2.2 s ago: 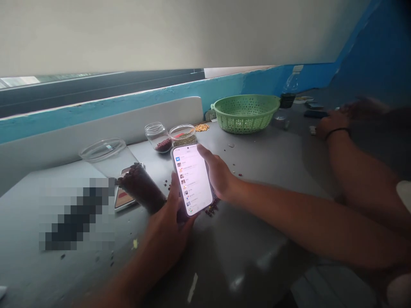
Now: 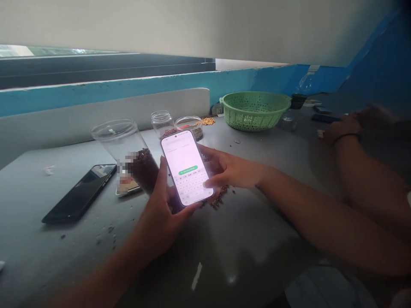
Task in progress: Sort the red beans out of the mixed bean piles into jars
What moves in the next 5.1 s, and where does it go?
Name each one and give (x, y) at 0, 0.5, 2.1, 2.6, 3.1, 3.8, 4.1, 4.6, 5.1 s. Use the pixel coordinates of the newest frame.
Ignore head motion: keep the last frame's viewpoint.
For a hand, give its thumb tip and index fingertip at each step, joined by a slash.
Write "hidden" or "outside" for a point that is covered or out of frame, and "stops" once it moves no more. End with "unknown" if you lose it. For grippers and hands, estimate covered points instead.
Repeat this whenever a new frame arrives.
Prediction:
smartphone with lit screen: (187, 168) (186, 169) (184, 172) (184, 173) stops
left hand: (200, 201)/(161, 158) (198, 200)/(160, 158) (181, 189)/(168, 157) (180, 185)/(169, 158) (176, 183)/(168, 159) (186, 187)/(155, 152) (190, 189)/(157, 152) (191, 193)/(155, 153) (175, 176)/(150, 151)
right hand: (202, 189)/(181, 148) (191, 180)/(184, 147) (191, 190)/(182, 148) (191, 184)/(182, 149) stops

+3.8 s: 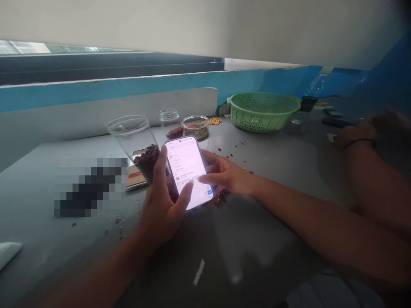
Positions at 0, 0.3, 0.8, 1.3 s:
left hand: (192, 184)/(163, 148) (195, 186)/(165, 148) (196, 191)/(164, 150) (182, 173)/(158, 147)

